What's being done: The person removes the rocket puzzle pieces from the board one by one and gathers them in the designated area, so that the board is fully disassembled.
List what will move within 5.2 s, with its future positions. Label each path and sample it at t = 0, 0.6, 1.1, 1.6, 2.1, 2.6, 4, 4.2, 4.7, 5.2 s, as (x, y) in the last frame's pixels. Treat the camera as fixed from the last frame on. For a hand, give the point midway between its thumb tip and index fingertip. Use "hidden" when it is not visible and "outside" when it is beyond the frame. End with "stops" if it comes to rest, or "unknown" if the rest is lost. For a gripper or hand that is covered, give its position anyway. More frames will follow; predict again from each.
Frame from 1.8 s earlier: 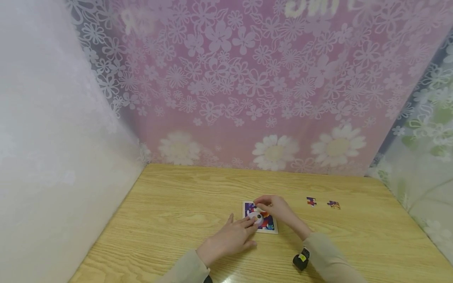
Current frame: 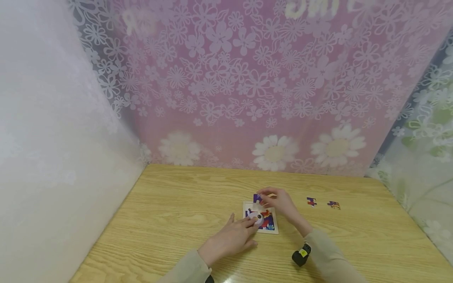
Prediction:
purple corner puzzle piece: (258, 199) (264, 198) (275, 195) (287, 193) (294, 194) (294, 198) hidden hidden (294, 199) (294, 199)
right hand: (264, 194) (270, 193) (281, 192) (293, 189) (300, 191) (298, 197) (289, 198) (285, 201) (278, 208) (275, 214)

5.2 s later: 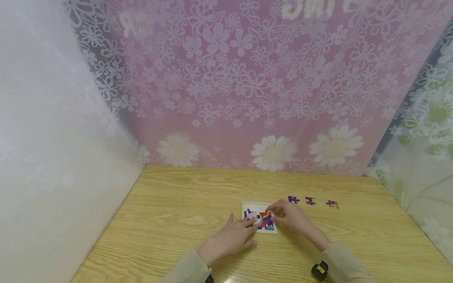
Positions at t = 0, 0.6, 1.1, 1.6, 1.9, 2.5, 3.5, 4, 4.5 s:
orange and purple puzzle piece: (267, 215) (267, 216) (266, 215) (266, 214) (267, 213) (271, 210) (285, 210) (300, 210) (316, 213)
right hand: (273, 214) (272, 216) (273, 211) (272, 210) (272, 209) (275, 205) (290, 205) (305, 203) (321, 207)

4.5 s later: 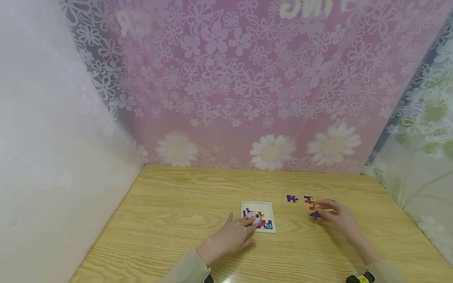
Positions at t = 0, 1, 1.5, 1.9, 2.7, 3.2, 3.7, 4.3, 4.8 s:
orange and purple puzzle piece: (314, 211) (339, 216) stops
right hand: (319, 205) (343, 212) (341, 210) (338, 204) (314, 196) (294, 195) (278, 198) (267, 208) (264, 209)

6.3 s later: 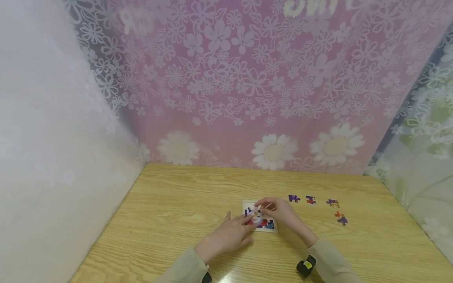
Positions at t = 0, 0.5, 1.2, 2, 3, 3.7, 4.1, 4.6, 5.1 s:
white puzzle piece with dark porthole: (258, 212) (260, 206) (270, 205) (295, 205) (315, 210) (316, 213) stops
right hand: (262, 207) (265, 201) (274, 202) (298, 202) (320, 209) (321, 211) (318, 204) (304, 199) (282, 199)

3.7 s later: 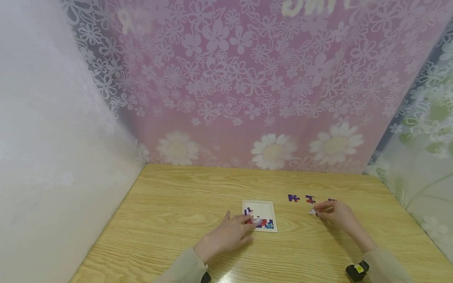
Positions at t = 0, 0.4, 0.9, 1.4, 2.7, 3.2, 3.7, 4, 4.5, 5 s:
purple, white and red puzzle piece: (248, 211) (248, 211) (248, 211) (248, 211) (248, 211) (248, 213) (249, 212) (249, 209) (255, 205) (263, 205)
right hand: (320, 211) (317, 204) (304, 199) (281, 199) (255, 208) (254, 207) (254, 207) (255, 204) (259, 198) (267, 198)

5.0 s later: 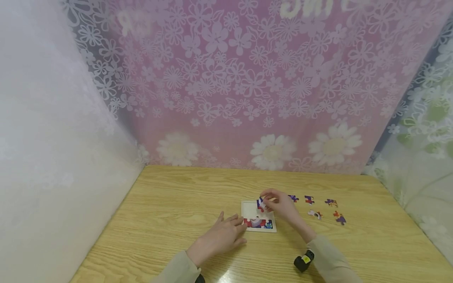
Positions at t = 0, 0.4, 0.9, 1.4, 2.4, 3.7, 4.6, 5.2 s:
purple, white and red puzzle piece: (262, 205) (270, 205) (285, 205) (295, 207) (294, 211) hidden (295, 208) (295, 208)
right hand: (266, 198) (275, 199) (290, 199) (299, 201) (298, 208) (280, 216) (275, 224) (276, 219)

